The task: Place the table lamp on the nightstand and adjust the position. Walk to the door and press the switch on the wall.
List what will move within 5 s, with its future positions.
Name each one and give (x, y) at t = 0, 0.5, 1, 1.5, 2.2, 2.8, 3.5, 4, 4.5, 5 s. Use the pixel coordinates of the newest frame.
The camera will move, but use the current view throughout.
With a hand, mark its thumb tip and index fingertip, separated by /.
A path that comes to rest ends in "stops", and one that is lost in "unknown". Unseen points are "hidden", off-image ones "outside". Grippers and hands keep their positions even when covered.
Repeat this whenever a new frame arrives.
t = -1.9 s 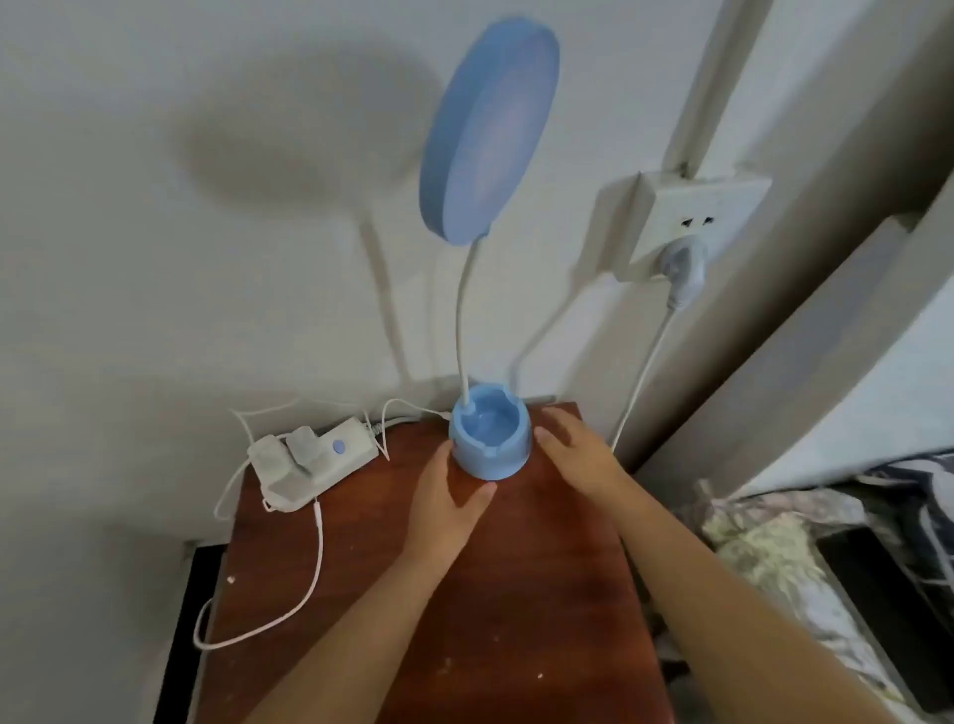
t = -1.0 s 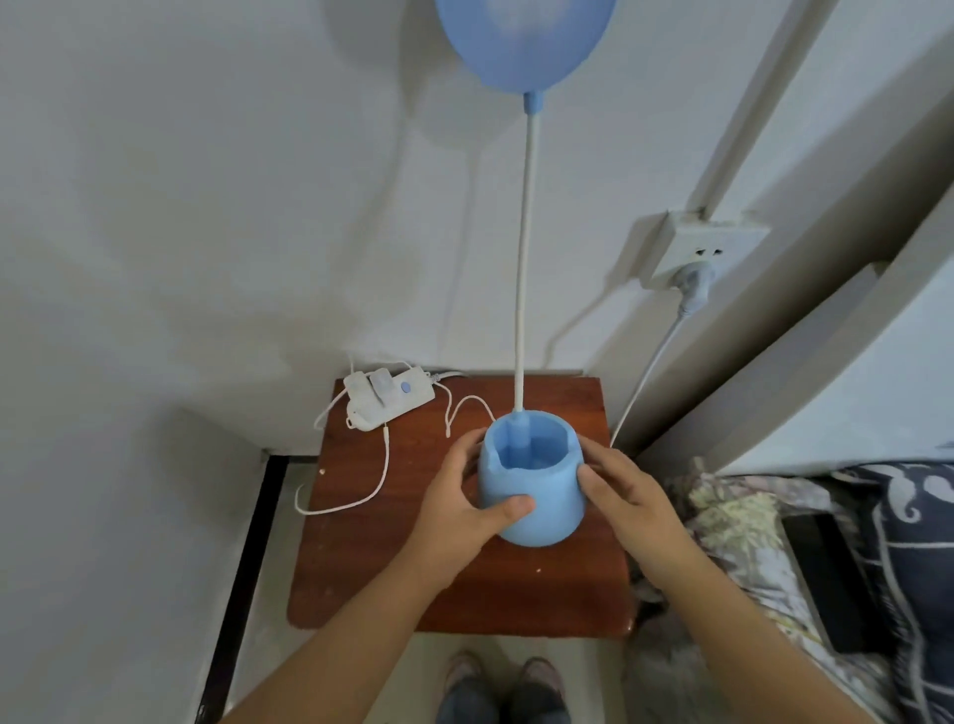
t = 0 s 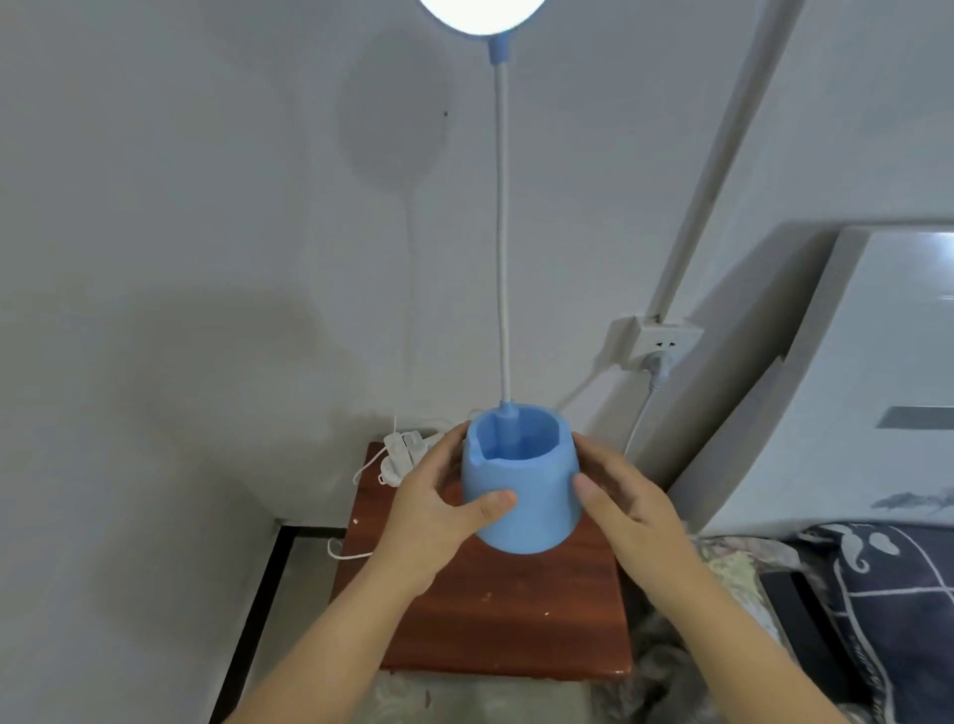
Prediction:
blue gooseneck table lamp: (520, 478) (534, 473) (541, 464) (548, 457) (546, 451) (544, 454) (544, 454) hidden hidden hidden
left hand: (519, 502)/(494, 417) (544, 494)/(525, 442) (551, 491)/(524, 450) (542, 480)/(528, 446) (542, 472)/(527, 439) (525, 476)/(509, 444) (367, 714)/(347, 671) outside unknown
right hand: (558, 474)/(564, 436) (565, 472)/(560, 446) (565, 467)/(560, 447) (573, 459)/(571, 446) (567, 455)/(571, 440) (569, 466)/(575, 451) (432, 672)/(409, 632) outside unknown

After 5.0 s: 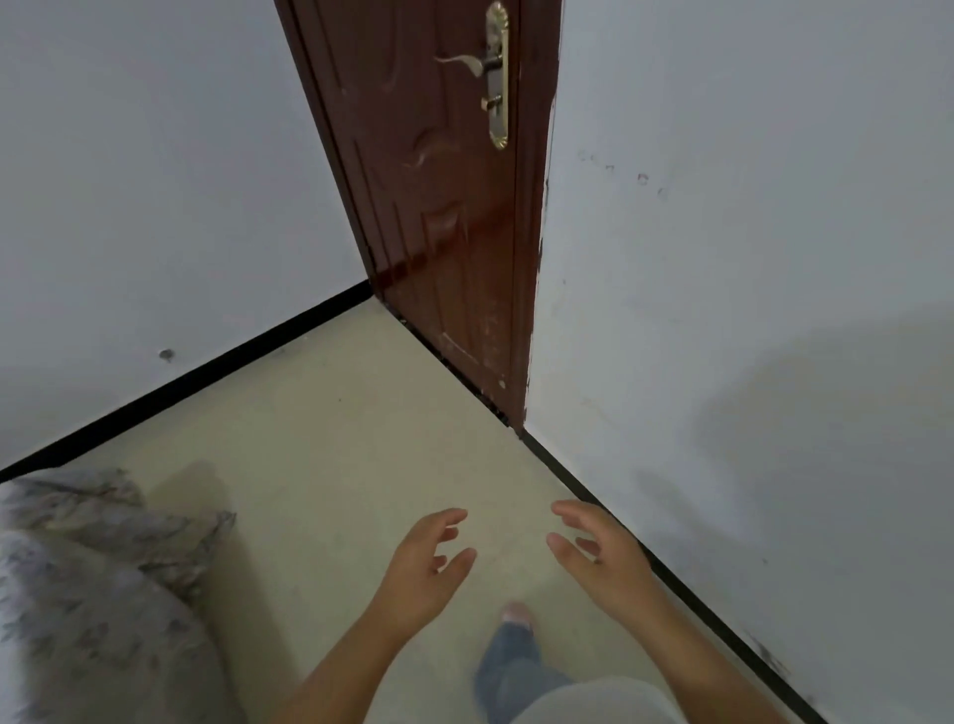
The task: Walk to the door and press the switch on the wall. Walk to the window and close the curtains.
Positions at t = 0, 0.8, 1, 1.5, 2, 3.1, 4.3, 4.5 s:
left hand: (471, 546)/(472, 514) (562, 157)/(579, 133) outside outside outside (319, 271)/(314, 261) outside outside
right hand: (544, 532)/(540, 507) (609, 172)/(622, 149) outside outside outside (355, 254)/(354, 245) outside outside

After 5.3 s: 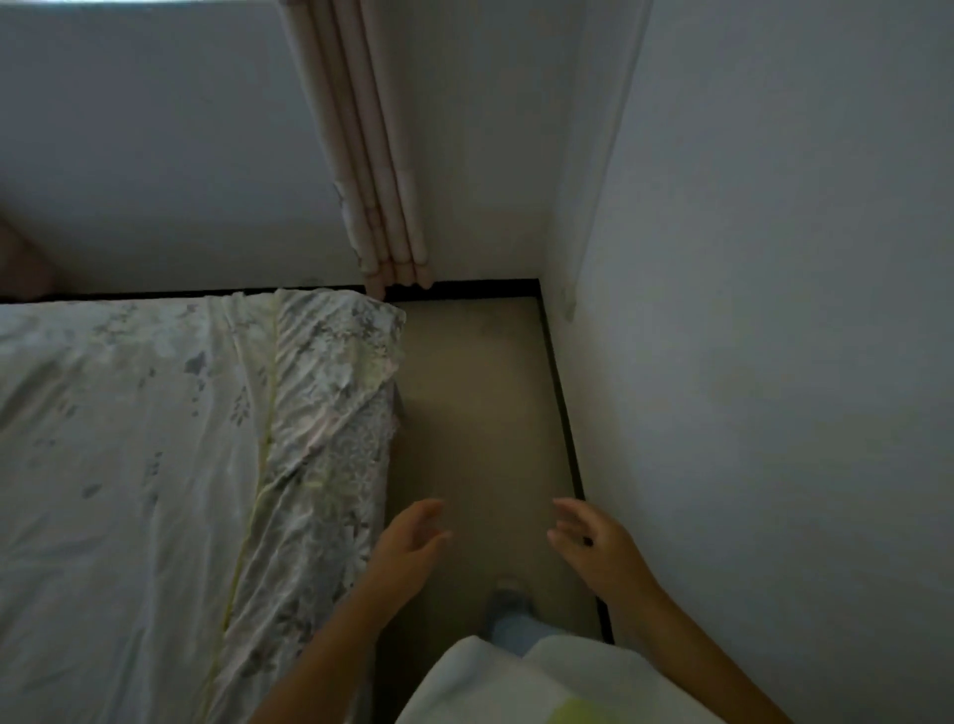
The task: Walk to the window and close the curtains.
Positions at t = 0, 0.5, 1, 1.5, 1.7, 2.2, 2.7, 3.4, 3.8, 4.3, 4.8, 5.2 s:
pink floral curtain panel: (362, 142) (362, 142) (362, 142) (362, 142) (362, 142) (362, 142) (362, 142) outside outside outside outside outside
left hand: (448, 534)/(442, 501) (411, 306)/(410, 298) (363, 197)/(360, 194) (300, 148)/(287, 147) (267, 148)/(257, 150) (166, 101)/(169, 98) (269, 31)/(271, 14) outside outside outside outside outside
right hand: (546, 532)/(548, 498) (488, 298)/(489, 288) (426, 176)/(422, 171) (324, 119)/(313, 118) (300, 129)/(290, 129) (210, 100)/(214, 97) (303, 59)/(307, 47) outside outside outside outside outside

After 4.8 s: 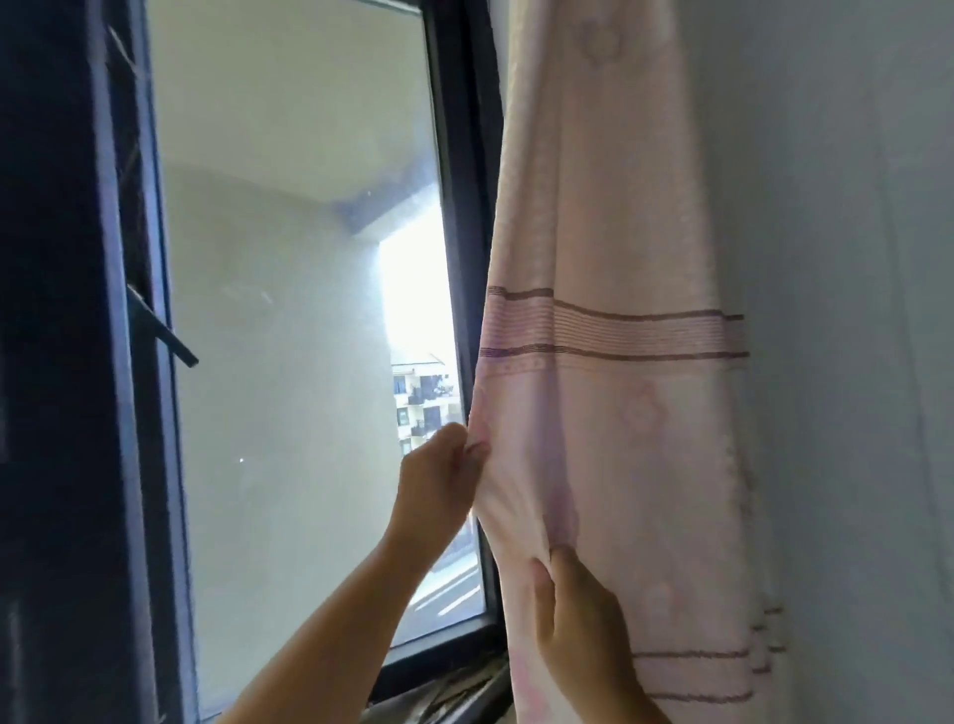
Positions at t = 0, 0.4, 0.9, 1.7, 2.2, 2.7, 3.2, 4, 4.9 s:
pink floral curtain panel: (619, 373) (477, 364) hidden hidden hidden hidden hidden hidden hidden
pink floral curtain panel: hidden hidden hidden hidden hidden hidden outside (297, 315) hidden
left hand: (481, 434)/(462, 471) (193, 404)/(178, 455) unknown
right hand: (522, 553)/(524, 584) (221, 659)/(241, 650) unknown

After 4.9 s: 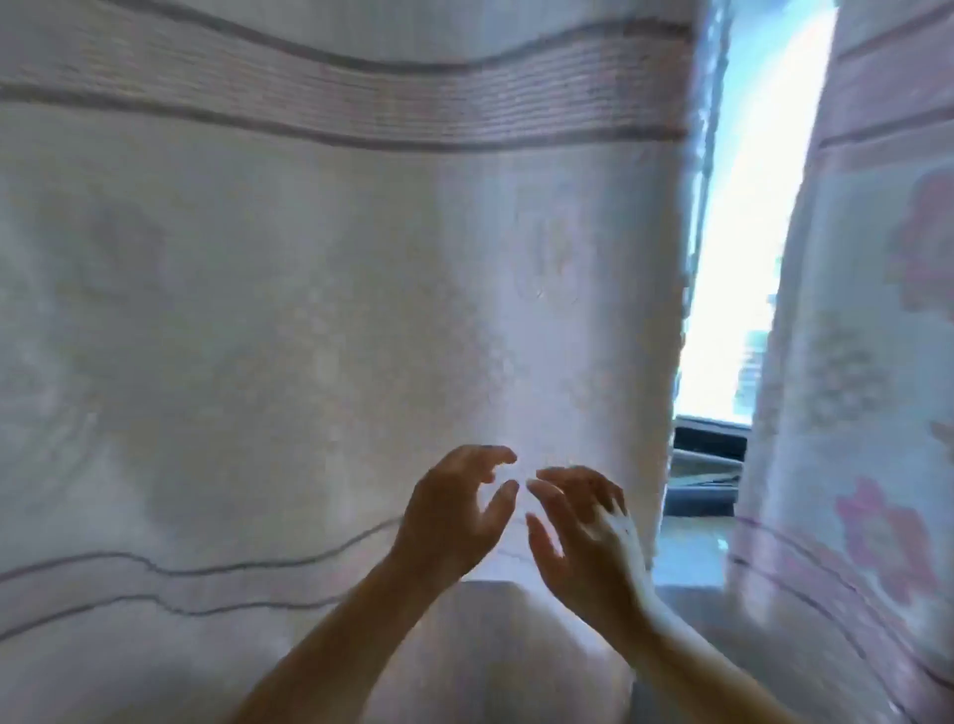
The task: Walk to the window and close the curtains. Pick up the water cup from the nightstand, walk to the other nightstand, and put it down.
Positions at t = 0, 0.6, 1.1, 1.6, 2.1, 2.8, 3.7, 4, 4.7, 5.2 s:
left hand: (518, 478)/(517, 453) outside outside outside outside outside unknown
right hand: (527, 509)/(529, 478) outside outside outside outside outside unknown

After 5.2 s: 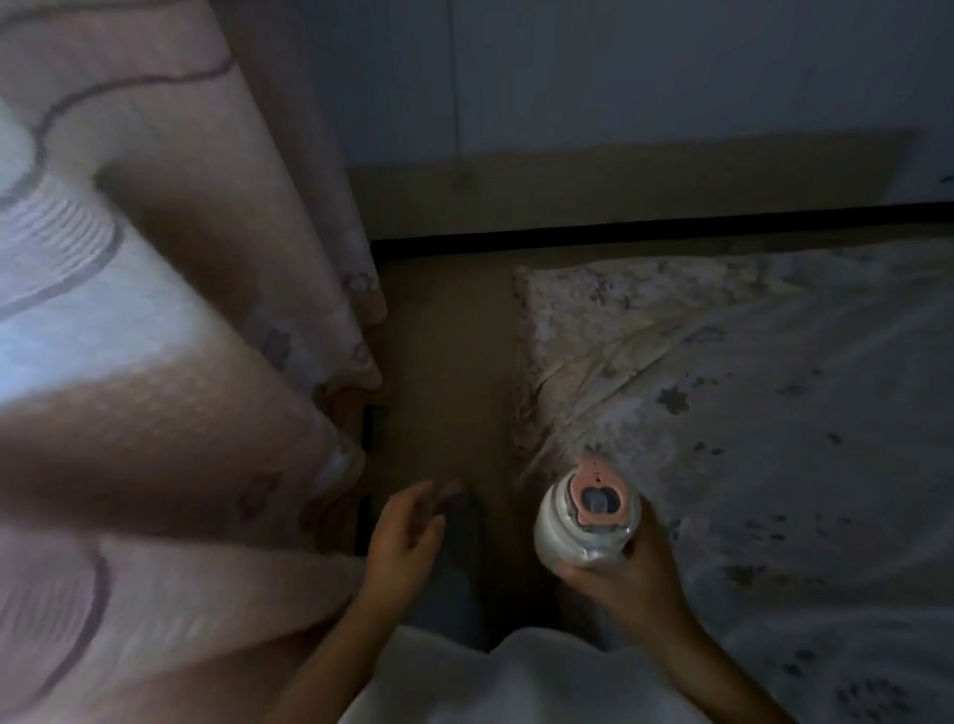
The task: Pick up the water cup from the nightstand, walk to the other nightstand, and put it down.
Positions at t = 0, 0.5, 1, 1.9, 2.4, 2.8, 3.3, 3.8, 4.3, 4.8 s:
white water cup with pink lid: (587, 517) (526, 213) (537, 69) (718, 47) (934, 40) outside outside outside outside outside
left hand: (432, 520)/(428, 486) (423, 252)/(422, 233) (466, 87)/(462, 86) (691, 33)/(697, 43) (881, 39)/(897, 39) outside outside outside outside outside
right hand: (546, 572)/(582, 492) (494, 243)/(524, 210) (511, 100)/(524, 77) (689, 45)/(722, 51) (897, 40)/(937, 43) outside outside outside outside outside

